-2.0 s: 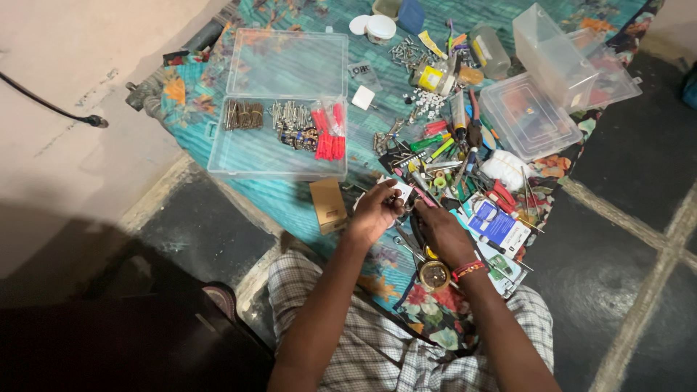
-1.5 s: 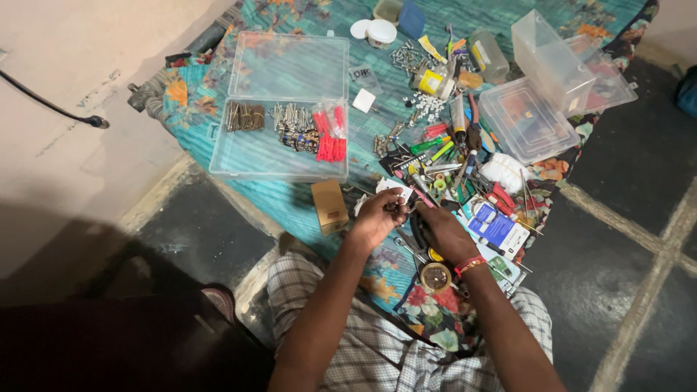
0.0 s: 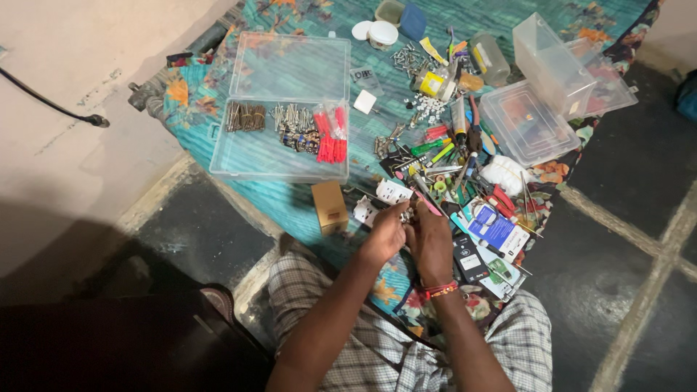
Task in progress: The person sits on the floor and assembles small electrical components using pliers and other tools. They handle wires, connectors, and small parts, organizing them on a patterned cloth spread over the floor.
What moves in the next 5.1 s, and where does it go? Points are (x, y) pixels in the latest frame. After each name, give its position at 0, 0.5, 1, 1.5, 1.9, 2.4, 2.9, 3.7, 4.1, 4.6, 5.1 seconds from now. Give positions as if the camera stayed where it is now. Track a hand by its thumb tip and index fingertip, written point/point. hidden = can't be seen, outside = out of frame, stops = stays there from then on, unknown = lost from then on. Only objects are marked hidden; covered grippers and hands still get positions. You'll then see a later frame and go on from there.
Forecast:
bunch of metal screws: (408, 216) (408, 211) (412, 217) (410, 216) (409, 219) (413, 221) (425, 224) (432, 220) (405, 196) (399, 195) (406, 205)
left hand: (404, 203)/(409, 201) (406, 200)/(417, 201) (411, 207)/(422, 203) (409, 204)/(418, 205) (406, 207)/(416, 205) (415, 210)/(422, 209) (428, 210)/(435, 210) (434, 204)/(442, 208) (406, 185)/(411, 184) (399, 188)/(402, 185) (400, 186)/(410, 190)
right hand: (405, 229)/(417, 203) (427, 217)/(445, 197) (420, 214)/(428, 196) (441, 216)/(450, 194) (411, 234)/(414, 192) (413, 230)/(422, 190) (429, 240)/(437, 200) (459, 231)/(476, 203) (435, 235)/(437, 205) (424, 222)/(417, 198) (441, 221)/(449, 190)

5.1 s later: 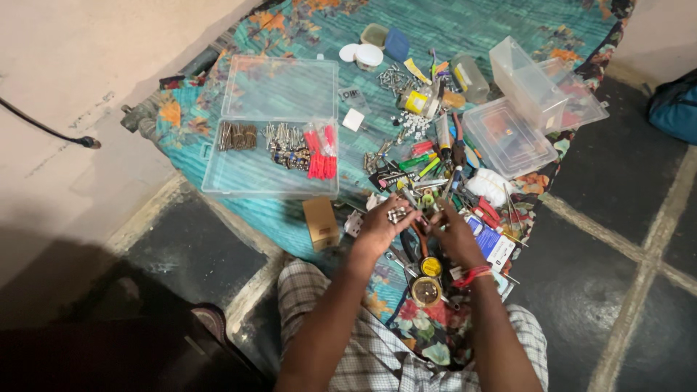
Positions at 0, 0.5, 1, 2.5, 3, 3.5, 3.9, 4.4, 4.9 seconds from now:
bunch of metal screws: (396, 215) (413, 229) (419, 230) (442, 227) (448, 234) (459, 235) (456, 236) (461, 243) (454, 258)
left hand: (390, 196)/(400, 200) (416, 214)/(421, 209) (427, 217)/(431, 214) (446, 237)/(451, 204) (453, 239)/(458, 214) (463, 243)/(470, 217) (460, 247)/(469, 218) (461, 250)/(471, 228) (450, 261)/(465, 242)
right hand: (431, 228)/(438, 199) (425, 228)/(427, 198) (438, 226)/(452, 199) (455, 225)/(471, 212) (458, 231)/(446, 223) (458, 236)/(448, 227) (468, 236)/(455, 232) (461, 243)/(450, 238) (454, 256)/(445, 260)

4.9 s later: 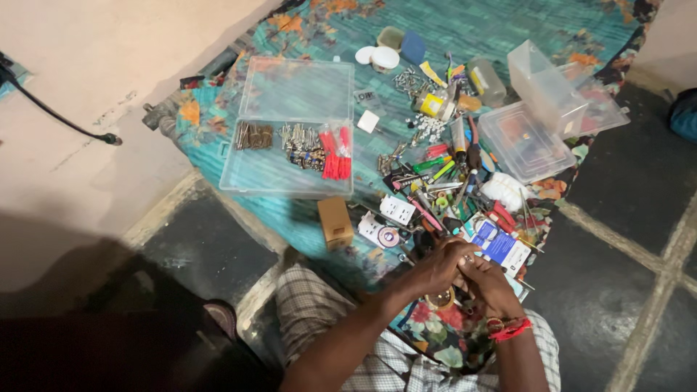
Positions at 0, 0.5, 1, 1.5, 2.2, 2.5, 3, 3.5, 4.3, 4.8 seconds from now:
bunch of metal screws: (463, 261) (453, 259) (429, 239) (361, 197) (361, 194) (363, 194) (365, 198) (374, 202) (411, 220) (407, 218)
left hand: (459, 265)/(474, 246) (454, 271)/(464, 245) (437, 251)/(435, 221) (372, 192)/(359, 179) (372, 191)/(360, 178) (376, 192)/(363, 179) (375, 194)/(364, 182) (390, 203)/(379, 188) (421, 222)/(418, 207) (416, 222)/(414, 209)
right hand: (462, 260)/(454, 263) (455, 258)/(447, 261) (442, 241)/(432, 247) (467, 227)/(462, 219) (422, 239)/(422, 220) (421, 245)/(420, 234) (461, 246)/(452, 236) (453, 240)/(448, 240) (444, 229)/(438, 231) (445, 236)/(436, 220)

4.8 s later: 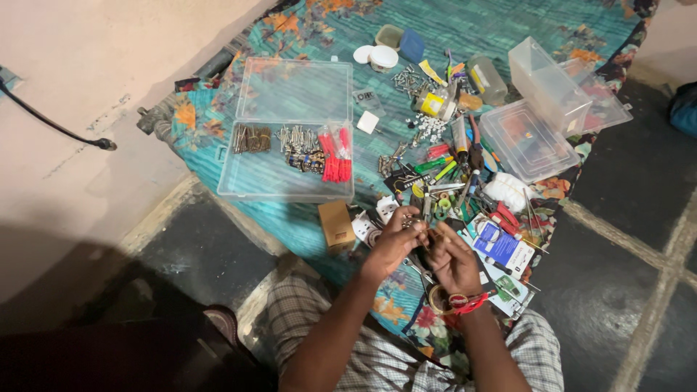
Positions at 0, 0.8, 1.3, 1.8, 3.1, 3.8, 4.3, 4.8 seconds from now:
bunch of metal screws: (411, 223) (357, 194) (365, 198) (390, 207) (388, 214) (385, 215) (387, 217) (401, 221)
left hand: (419, 227)/(417, 213) (368, 192)/(359, 181) (374, 196)/(367, 186) (388, 205)/(392, 197) (382, 201)/(389, 201) (379, 203)/(385, 202) (380, 203)/(386, 202) (394, 210)/(402, 211)
right hand: (449, 242)/(440, 224) (383, 178)/(387, 171) (396, 179)/(397, 173) (395, 209)/(397, 198) (391, 223)/(393, 197) (397, 167)/(396, 158) (381, 166)/(383, 157) (413, 219)/(413, 210)

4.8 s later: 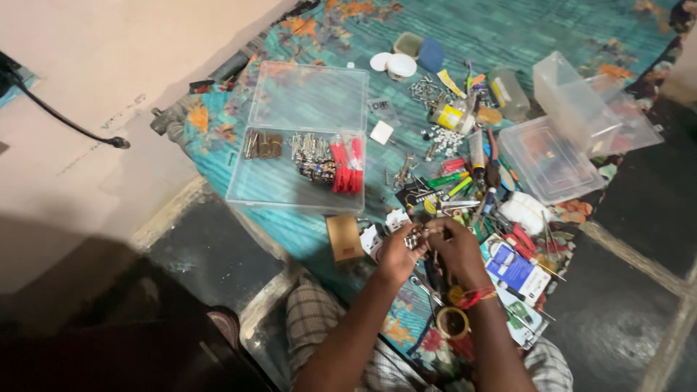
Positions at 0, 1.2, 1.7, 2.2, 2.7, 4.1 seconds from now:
left hand: (408, 225)/(416, 226) (414, 224)/(423, 226) (433, 236)/(437, 225) stops
right hand: (429, 237)/(429, 228) (427, 252)/(429, 236) (435, 248)/(437, 234) (437, 248)/(432, 229) (435, 249)/(429, 225) (432, 247)/(429, 227)

